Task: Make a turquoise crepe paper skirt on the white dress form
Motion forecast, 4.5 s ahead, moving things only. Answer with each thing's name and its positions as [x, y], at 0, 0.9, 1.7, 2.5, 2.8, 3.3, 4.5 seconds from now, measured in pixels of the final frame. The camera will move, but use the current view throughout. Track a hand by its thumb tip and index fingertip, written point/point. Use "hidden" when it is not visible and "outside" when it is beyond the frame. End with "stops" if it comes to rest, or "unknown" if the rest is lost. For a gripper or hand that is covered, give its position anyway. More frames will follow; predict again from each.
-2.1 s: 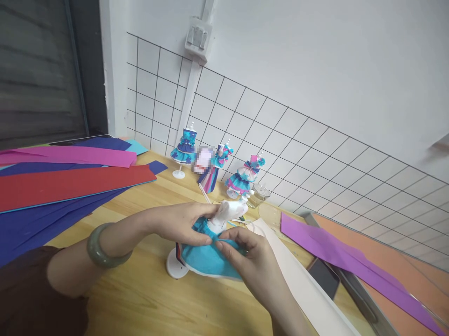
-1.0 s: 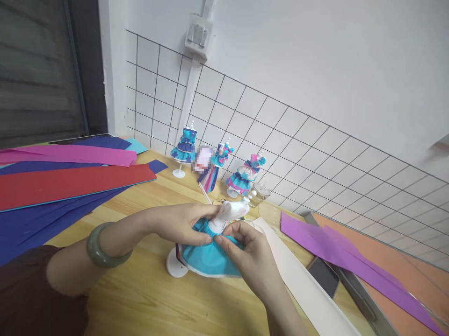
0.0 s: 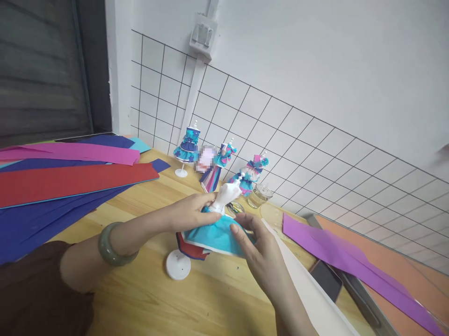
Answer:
white dress form with turquoise and red skirt: [209, 225] [206, 218] [203, 213] [202, 208] [202, 207] [201, 203] [189, 185]
black and yellow thread snips: [237, 209] [237, 209] [237, 209] [249, 218] [252, 221] [265, 215] [270, 237]
tangle of white tape backing strips: hidden [252, 232] [252, 232] [245, 232] [243, 232] [248, 232] [255, 240]
left hand: [223, 215]/[225, 211] [219, 203]/[220, 204] [216, 202]/[216, 199] [211, 194]/[212, 186] [210, 192]/[212, 189] [208, 189]/[210, 186] [198, 178]/[191, 158]
right hand: [233, 227]/[235, 220] [212, 249]/[202, 239] [272, 245]/[267, 242] unknown

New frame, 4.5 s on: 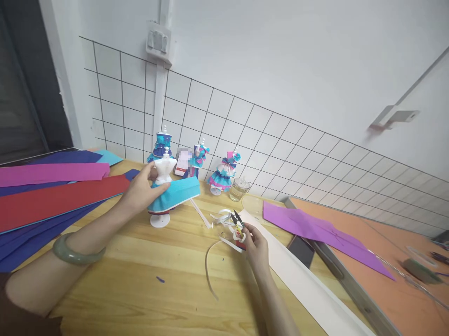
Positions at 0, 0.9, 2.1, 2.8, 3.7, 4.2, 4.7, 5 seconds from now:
black and yellow thread snips: [241, 224] [240, 226] [282, 232] [240, 235] [253, 226] [259, 236] [260, 234] [268, 232]
tangle of white tape backing strips: [230, 230] [232, 239] [243, 245] [239, 262] [242, 258] [246, 253] [237, 259] [227, 245]
thin roll of double-sided tape: [224, 216] hidden [212, 201] [225, 207] [201, 204] [194, 217] stops
right hand: [244, 227]/[240, 224] [244, 230]/[238, 225] [284, 224]/[278, 223] [232, 237]/[230, 231] [253, 225]/[245, 223] [264, 224]/[255, 224] [266, 224]/[261, 230] [265, 225]/[262, 232]

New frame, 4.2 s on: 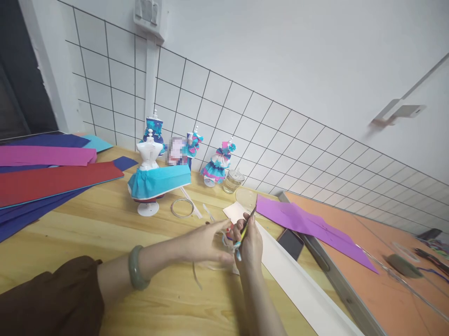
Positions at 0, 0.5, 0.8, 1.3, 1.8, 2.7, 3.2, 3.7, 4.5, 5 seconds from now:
black and yellow thread snips: [246, 228] [248, 226] [258, 224] [253, 229] [246, 227] [242, 236] stops
tangle of white tape backing strips: [229, 245] [218, 250] [210, 235] [208, 244] [210, 233] [204, 224] [204, 241] [195, 235] [218, 229] [213, 236]
left hand: [233, 258]/[238, 228] [230, 241]/[227, 254] [215, 226]/[213, 229] [198, 238]/[205, 241] [204, 216]/[204, 226] [216, 216]/[207, 225] [220, 227]/[209, 240] [209, 218]/[205, 217] [220, 224]/[220, 221] [212, 227]/[218, 231]
right hand: [253, 216]/[244, 216] [255, 216]/[250, 222] [255, 218]/[252, 224] [247, 228]/[249, 226] [242, 227]/[246, 222] [201, 240]/[198, 253] [213, 228]/[211, 229] [199, 235]/[195, 225] [220, 231]/[213, 230] [214, 234]/[207, 227]

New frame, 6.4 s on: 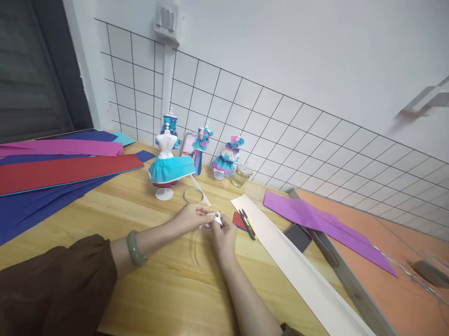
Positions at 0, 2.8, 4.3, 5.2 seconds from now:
white dress form with turquoise and red skirt: [166, 168] [166, 168] [184, 186] [191, 196]
black and yellow thread snips: [248, 225] [248, 225] [213, 215] [200, 226]
right hand: [212, 217]/[209, 219] [200, 218]/[199, 237] [213, 211]/[206, 214] [204, 214]/[190, 222]

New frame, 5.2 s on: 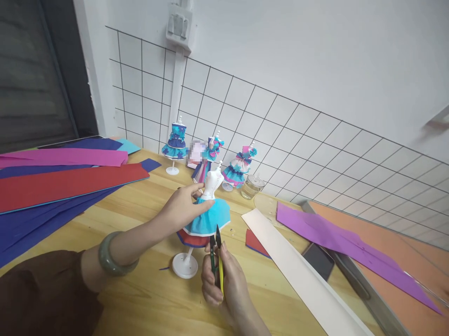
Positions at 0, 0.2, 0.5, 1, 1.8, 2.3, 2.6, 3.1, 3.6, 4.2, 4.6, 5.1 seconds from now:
white dress form with turquoise and red skirt: [203, 216] [205, 216] [206, 218] [207, 217] [209, 216] [210, 220] [209, 221] [210, 219] [209, 217] [212, 224] [212, 223] [212, 227]
left hand: [215, 201]/[207, 184] [216, 203]/[212, 188] [216, 204]/[211, 187] [217, 205]/[211, 186] [216, 206]/[215, 188] [215, 211]/[218, 189] [215, 212]/[221, 197] [214, 211]/[219, 189] [215, 208]/[217, 189] [217, 215]/[223, 197] [217, 215]/[223, 197] [218, 218]/[224, 201]
right hand: [222, 242]/[205, 251] [223, 242]/[207, 251] [224, 243]/[208, 252] [226, 243]/[207, 251] [224, 241]/[209, 251] [226, 242]/[212, 254] [226, 241]/[215, 260] [225, 243]/[213, 257] [228, 243]/[213, 259] [230, 242]/[221, 268] [228, 241]/[220, 265] [229, 241]/[221, 263]

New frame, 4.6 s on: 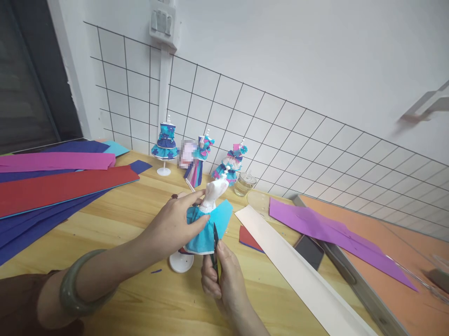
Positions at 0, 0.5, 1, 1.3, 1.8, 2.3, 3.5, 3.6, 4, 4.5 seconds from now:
white dress form with turquoise and red skirt: [202, 223] [203, 227] [203, 226] [203, 226] [202, 224] [196, 211] [165, 235] [162, 237] [165, 242] [177, 229]
black and yellow thread snips: [216, 252] [217, 252] [218, 252] [218, 251] [218, 251] [231, 248] [229, 255] [223, 261] [213, 258] [210, 249]
left hand: [207, 214]/[213, 196] [208, 217]/[214, 199] [208, 216]/[212, 197] [209, 218]/[213, 197] [208, 213]/[210, 195] [201, 198]/[199, 177] unknown
right hand: [219, 240]/[211, 264] [220, 239]/[213, 262] [219, 240]/[212, 261] [221, 241]/[213, 262] [220, 241]/[213, 263] [238, 241]/[221, 246] [206, 281]/[208, 262] [201, 292]/[203, 273] [209, 257]/[214, 289] [209, 253]/[208, 255]

